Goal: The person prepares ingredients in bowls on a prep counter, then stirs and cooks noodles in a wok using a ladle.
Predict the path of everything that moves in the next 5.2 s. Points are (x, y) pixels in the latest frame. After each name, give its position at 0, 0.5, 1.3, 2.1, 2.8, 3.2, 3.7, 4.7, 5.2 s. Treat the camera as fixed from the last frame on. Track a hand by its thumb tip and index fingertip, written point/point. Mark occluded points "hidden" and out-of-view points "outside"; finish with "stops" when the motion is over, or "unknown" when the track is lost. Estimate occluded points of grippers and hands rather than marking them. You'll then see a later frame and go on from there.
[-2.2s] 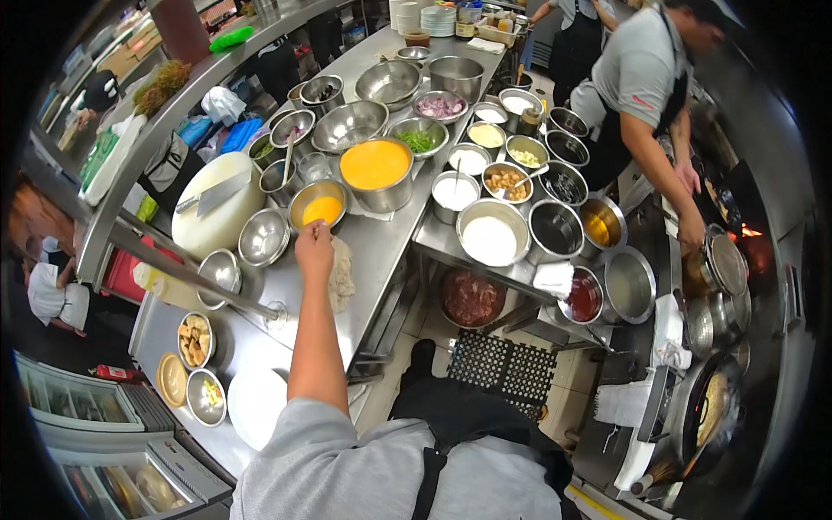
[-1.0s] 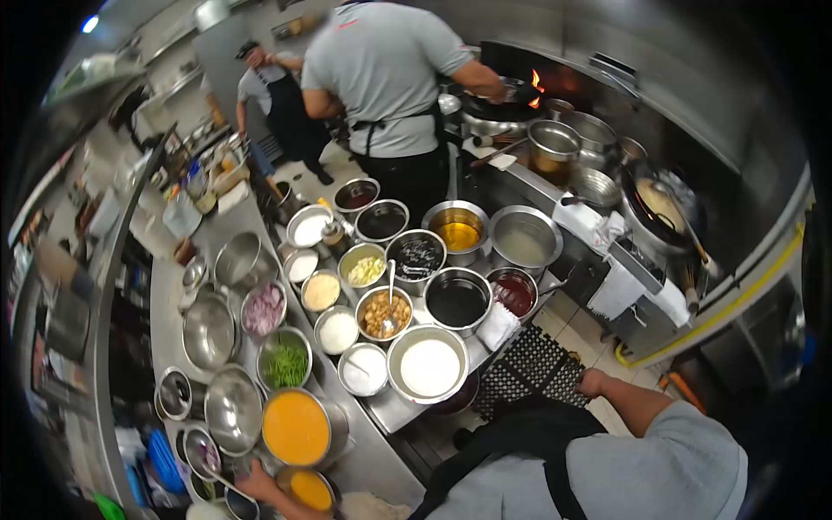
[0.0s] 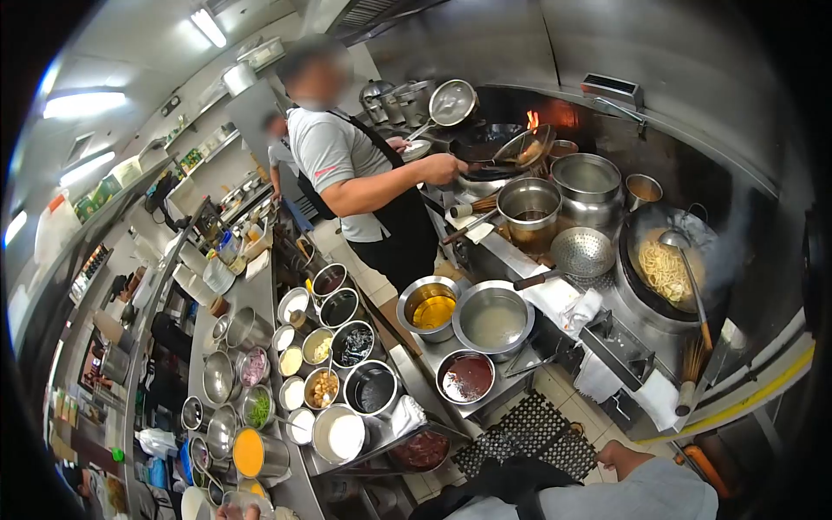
clear drinking glass: (244, 507) (278, 504) (242, 518) outside outside outside (376, 503) (268, 514) outside
left hand: (249, 504)/(235, 504) (296, 510)/(257, 494) outside/(248, 486) outside/(266, 517) outside outside/(322, 517) (414, 511)/(363, 469) outside/(346, 454) outside/(370, 478)
right hand: (593, 460)/(600, 464) (582, 443)/(587, 442) (554, 441)/(560, 428) (574, 445)/(577, 444) outside (342, 494)/(347, 511) (396, 479)/(391, 483) (594, 489)/(600, 481) (578, 451)/(584, 454)

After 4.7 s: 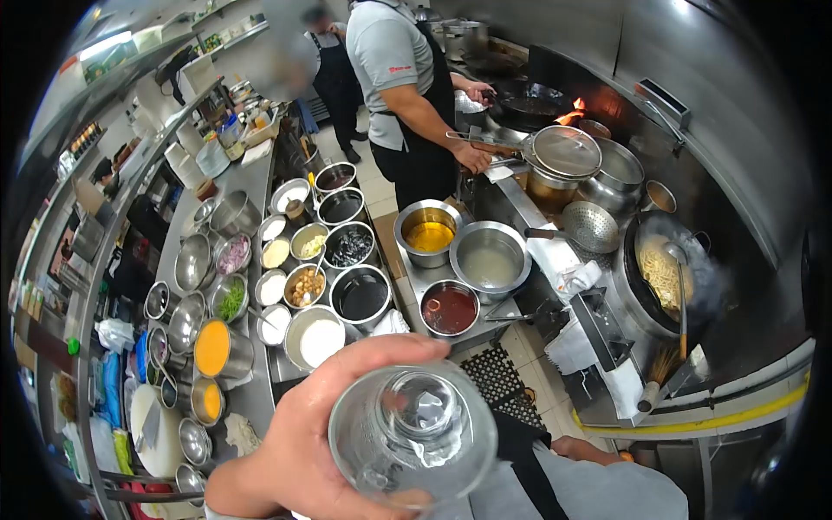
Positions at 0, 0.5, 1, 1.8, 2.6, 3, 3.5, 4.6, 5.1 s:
clear drinking glass: (413, 432) (453, 461) (423, 457) (459, 465) (413, 424) (394, 434) (404, 406) (404, 406) (418, 416)
left hand: (437, 499)/(418, 341) outside/(475, 370) outside/(441, 370) outside/(470, 372) outside/(460, 412) outside/(467, 418) outside/(484, 375) outside/(504, 301) outside/(488, 313)
right hand: (545, 457)/(550, 451) (541, 413)/(545, 418) (526, 403)/(535, 404) (533, 419)/(540, 423) (536, 416)/(541, 418) (534, 412)/(538, 415) stops

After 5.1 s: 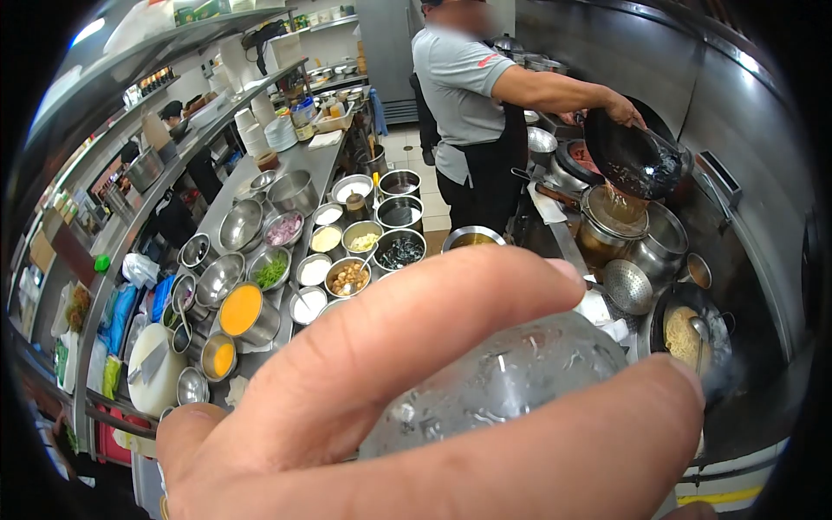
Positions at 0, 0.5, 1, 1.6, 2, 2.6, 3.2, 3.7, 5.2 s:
clear drinking glass: (501, 383) (516, 394) (509, 400) (394, 394) (364, 406) (399, 405) (408, 407) (277, 381) hidden
left hand: (535, 517)/(568, 314) outside/(571, 320) outside/(557, 320) (399, 459)/(394, 352) (377, 449)/(352, 372) (402, 447)/(373, 371) (410, 447)/(381, 371) (305, 407)/(280, 365) (219, 316)/(196, 323)
right hand: (530, 449)/(533, 454) (527, 451)/(532, 457) (529, 451)/(534, 455) (532, 457)/(538, 461) (530, 439)/(537, 448) (529, 452)/(534, 457) (593, 306)/(586, 310) (529, 441)/(531, 437) (455, 411)/(464, 413)

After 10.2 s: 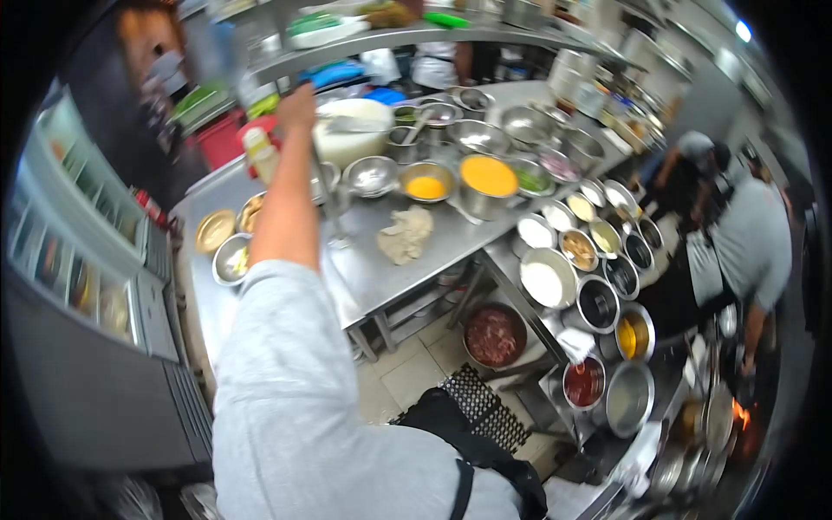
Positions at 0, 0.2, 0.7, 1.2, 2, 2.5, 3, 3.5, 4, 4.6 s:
large white plate: hidden (247, 291) (247, 291) (247, 291) (272, 288) (304, 295) (301, 293) (308, 299) stops
tan clay pot: (216, 231) (216, 231) (216, 231) (216, 231) (217, 236) (220, 247) (222, 247) stops
steel bowl of fried pieces: (252, 213) (252, 213) (252, 213) (252, 213) (260, 219) (265, 236) (270, 236) stops
steel bowl of scallion pieces: (234, 260) (234, 260) (234, 260) (234, 260) (236, 262) (239, 281) stops
left hand: (307, 88)/(301, 95) (308, 85)/(305, 95) (309, 86)/(308, 94) (231, 212)/(231, 205) (236, 246)/(238, 232) (240, 263)/(242, 248) (243, 263)/(246, 249) (235, 268)/(232, 255) (226, 268)/(222, 256) (240, 313)/(238, 305)
right hand: (511, 471)/(510, 469) (516, 444)/(516, 443) (496, 427)/(497, 427) (397, 339)/(403, 334) (320, 296)/(330, 301) (345, 293)/(353, 298) (332, 271)/(344, 270) (296, 232)/(297, 237) (300, 229)/(306, 230) (307, 240)/(312, 237)

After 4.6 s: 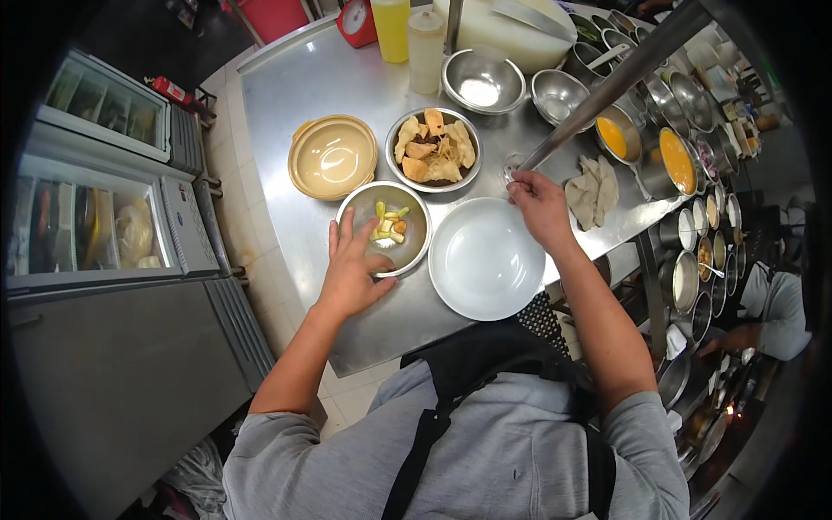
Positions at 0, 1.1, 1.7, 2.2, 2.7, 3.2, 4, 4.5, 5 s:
steel bowl of scallion pieces: (383, 229) hidden (411, 241) (392, 237) (384, 226) stops
plastic tub of red-brown sauce: hidden hidden hidden hidden hidden hidden hidden (767, 141) (753, 158)
steel bowl of chopped aromatics stacked on a white plate: hidden hidden hidden hidden hidden hidden (790, 174) (790, 174) (784, 280)

